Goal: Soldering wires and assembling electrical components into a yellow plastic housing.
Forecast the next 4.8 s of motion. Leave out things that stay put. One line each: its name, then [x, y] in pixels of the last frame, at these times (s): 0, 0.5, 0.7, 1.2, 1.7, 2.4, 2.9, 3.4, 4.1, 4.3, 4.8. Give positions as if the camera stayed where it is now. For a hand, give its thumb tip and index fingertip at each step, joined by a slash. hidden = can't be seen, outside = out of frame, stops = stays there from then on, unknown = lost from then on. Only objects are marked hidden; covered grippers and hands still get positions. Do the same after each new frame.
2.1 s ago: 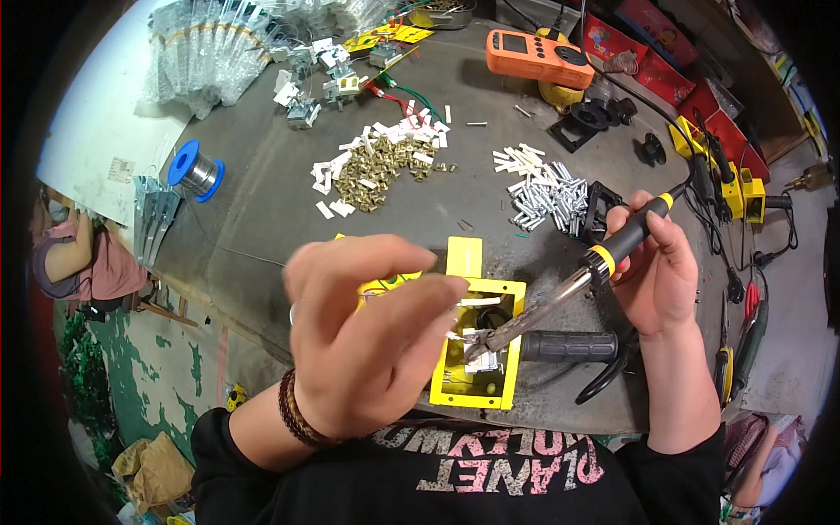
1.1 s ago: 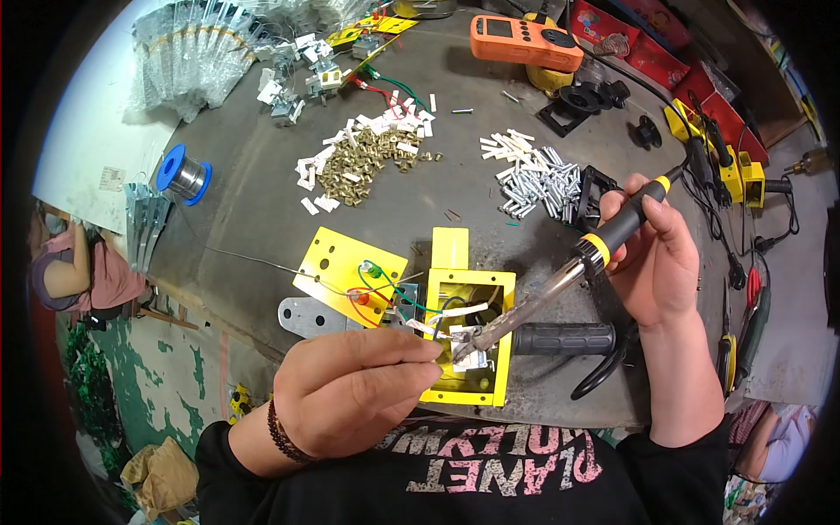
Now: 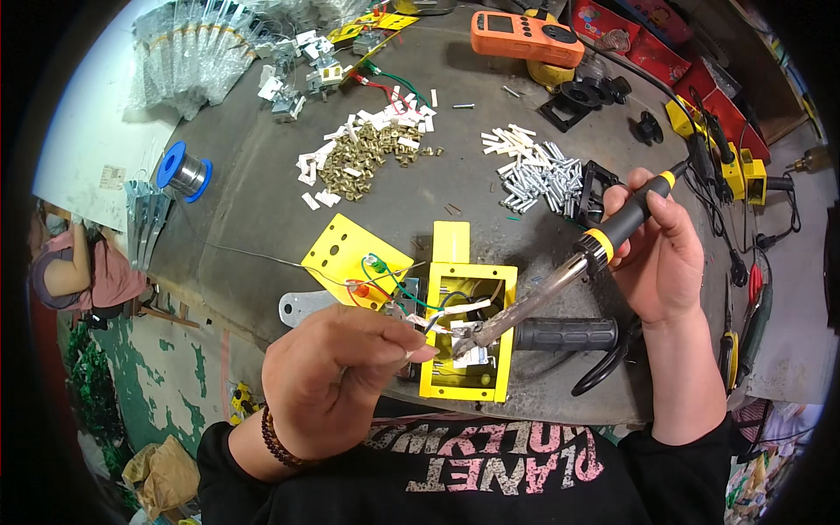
yellow cover plate with red and green indicator lights: [356, 265] [348, 262] [342, 263] [343, 264] [343, 264] [342, 270] [338, 273] [348, 269] stops
left hand: [404, 351]/[390, 354] [398, 343]/[392, 333] [411, 350]/[407, 322] [414, 343]/[422, 322] [409, 365]/[404, 349] [414, 350]/[401, 350] [418, 355]/[404, 357] [423, 363]/[418, 354] [430, 353]/[417, 327] [430, 359]/[422, 336] [430, 357]/[434, 336]

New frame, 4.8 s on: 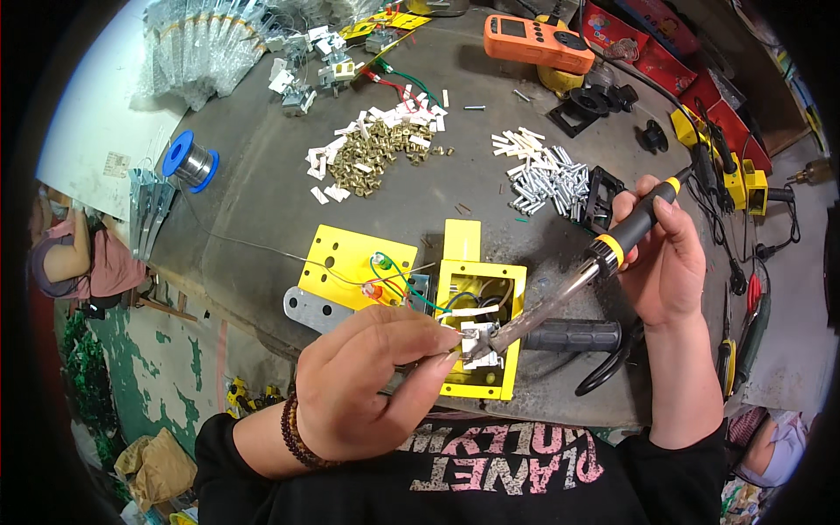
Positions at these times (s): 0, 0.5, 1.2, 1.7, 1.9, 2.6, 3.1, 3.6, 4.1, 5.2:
soldering iron with black and yellow handle: [613, 245] [616, 243] [678, 52] [671, 45] [650, 57] stops
right hand: [665, 198]/[645, 186] [670, 197]/[648, 185] [688, 60]/[691, 42] [683, 52]/[684, 36] [661, 75]/[653, 45] [566, 386]/[552, 364] [529, 389]/[497, 365] [531, 394]/[503, 369] [534, 401]/[521, 380] unknown

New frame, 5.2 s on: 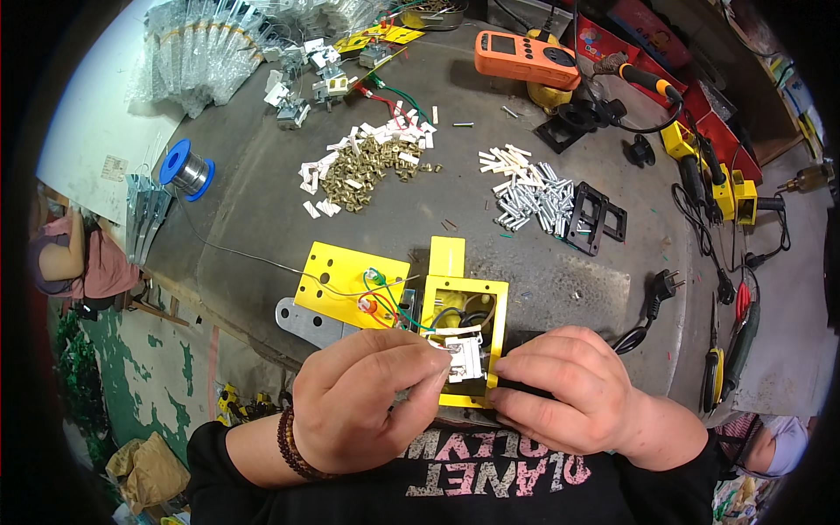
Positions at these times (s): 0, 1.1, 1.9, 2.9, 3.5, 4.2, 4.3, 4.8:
left hand: [434, 370]/[441, 351] [396, 364]/[420, 362] [401, 360]/[416, 367] [412, 366]/[428, 371] [378, 345]/[396, 334] [395, 358]/[406, 348] [390, 354]/[402, 350] [391, 337]/[406, 335]

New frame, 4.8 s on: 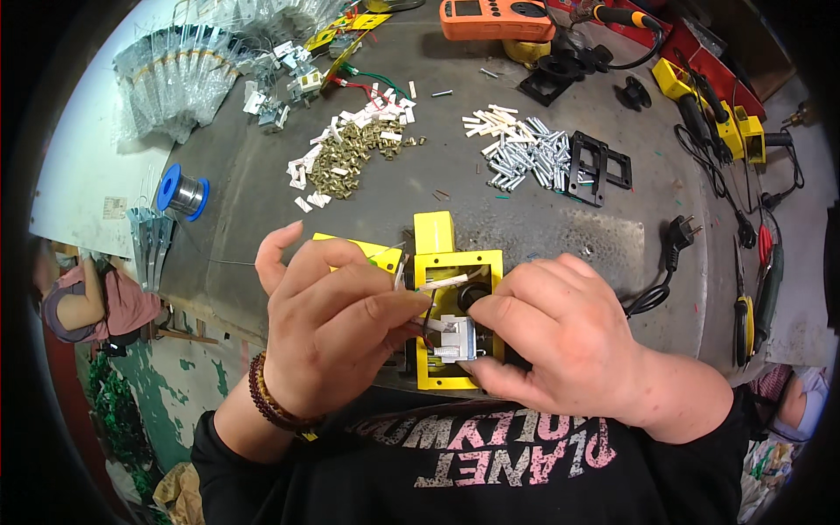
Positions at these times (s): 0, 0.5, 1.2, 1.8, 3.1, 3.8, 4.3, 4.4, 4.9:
yellow housing with black handle and metal heating plate: [459, 320] [459, 320] [459, 320] [459, 320] [459, 320] [425, 313] [441, 319] [444, 321] [460, 327]
yellow cover plate with red and green indicator lights: [360, 260] [360, 260] [360, 260] [348, 276] [338, 272] [350, 271] stops
white ceramic thermostat with wires: [457, 339] [454, 343] [476, 335] [496, 320] hidden hidden hidden hidden hidden
left hand: [395, 319]/[406, 315] [409, 334]/[403, 339] [365, 372]/[325, 314] [360, 303]/[355, 257] [392, 377]/[361, 345] [374, 376]/[339, 349] [352, 362]/[323, 335] [350, 357]/[319, 333] [360, 371]/[324, 326]
right hand: [486, 364]/[485, 317] [483, 365]/[480, 319] [491, 358]/[488, 316] [507, 350]/[496, 300] [463, 344]/[433, 330] [418, 316]/[417, 291] [412, 315]/[406, 309] [411, 305]/[405, 303] [439, 289]/[436, 259]

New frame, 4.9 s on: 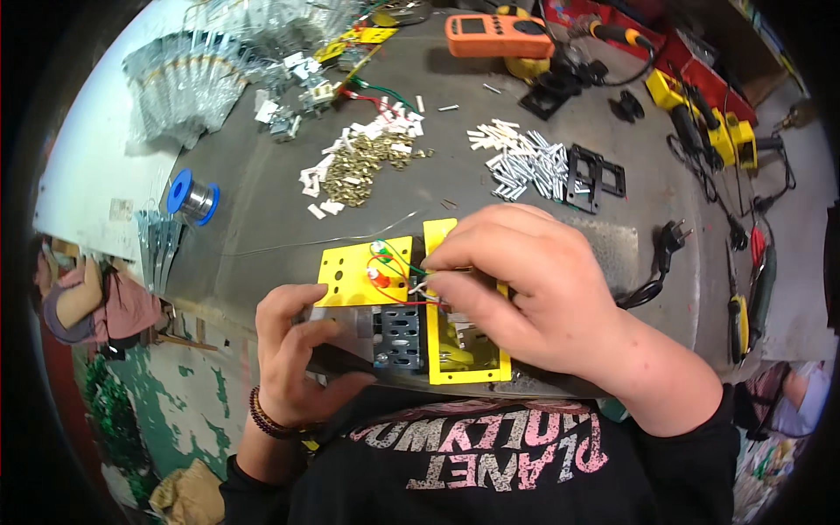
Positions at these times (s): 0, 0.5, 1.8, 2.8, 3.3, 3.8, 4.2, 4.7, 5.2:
yellow housing with black handle and metal heating plate: [465, 325] [487, 302] [539, 249] [517, 251] [488, 256] [467, 257] [478, 254] [466, 259] [486, 260]
yellow cover plate with red and green indicator lights: [365, 272] [361, 268] [418, 295] [447, 372] [453, 397] [465, 393] [535, 430] [379, 185] [397, 222]
white ceramic thermostat with wires: hidden [487, 294] [540, 243] [564, 265] [540, 262] [525, 264] [508, 251] [489, 262] [489, 262]
dark green electric screwdriver: [765, 285] [765, 285] [777, 331] [734, 373] [694, 344] [699, 358] [705, 358] [700, 346] [712, 354]
left hand: [368, 372]/[334, 327] [369, 379]/[323, 324] [498, 386]/[495, 316] [486, 395]/[501, 364] [465, 373]/[502, 358] [484, 402]/[493, 348] [492, 395]/[499, 388] [332, 171]/[332, 158] [455, 375]/[459, 346]
right hand: [446, 287]/[443, 260] [618, 332]/[641, 266] [808, 367]/[825, 292] [748, 422]/[750, 323] [743, 351]/[734, 286] [743, 388]/[757, 285] [744, 391]/[759, 290] [728, 377]/[745, 282] [732, 422]/[777, 265]

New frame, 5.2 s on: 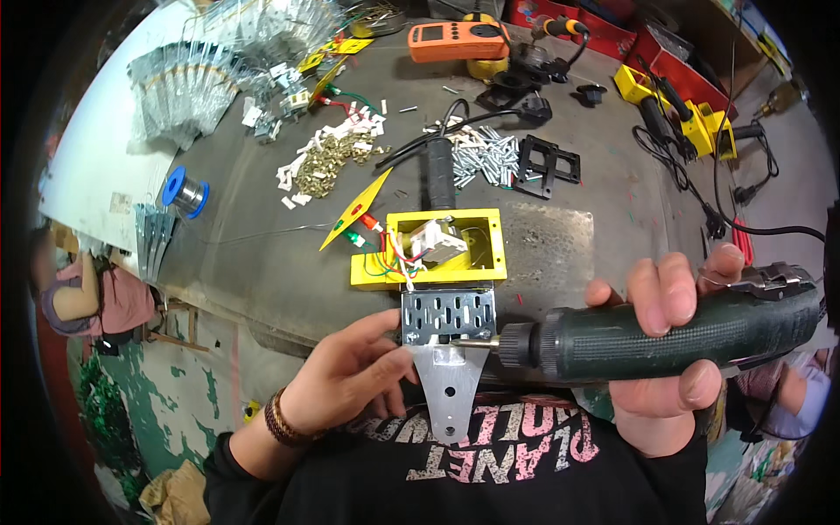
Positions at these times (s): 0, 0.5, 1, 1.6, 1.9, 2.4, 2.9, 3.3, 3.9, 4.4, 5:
yellow housing with black handle and metal heating plate: [444, 248] [452, 256] [456, 265] [450, 274] [450, 271] [453, 270] [439, 266] [432, 261] [423, 292] [420, 282] [416, 238]
yellow cover plate with red and green indicator lights: [356, 209] [407, 194] [424, 192] [431, 204] [436, 198] [443, 197] [416, 188] [397, 184] [419, 212] [389, 203] [406, 168]
white ceramic thermostat with wires: [433, 243] [496, 248] [511, 252] [519, 262] [522, 261] [523, 262] [503, 260] [495, 252] [503, 275] [478, 260] [482, 229]
dark green electric screwdriver: [669, 333] [685, 354] [691, 347] [674, 349] [675, 346] [666, 342] [668, 324] [656, 325] [648, 321] [689, 342] [662, 327]
left hand: [405, 351]/[414, 327] [463, 391]/[438, 358] [476, 402]/[426, 378] [476, 412]/[436, 372] [472, 399]/[453, 355] [467, 370]/[458, 372] [412, 326]/[420, 304] [414, 339]/[422, 319] [435, 378]/[459, 341] [436, 380]/[459, 350] [446, 365]/[439, 344]
right hand: [689, 403]/[728, 221] [714, 424]/[761, 250] [721, 397]/[753, 258] [705, 391]/[729, 294] [700, 393]/[729, 301] [697, 385]/[718, 293] [693, 351]/[705, 267] [673, 354]/[684, 271] [650, 337]/[665, 285] [732, 401]/[747, 316] [715, 341]/[714, 267]

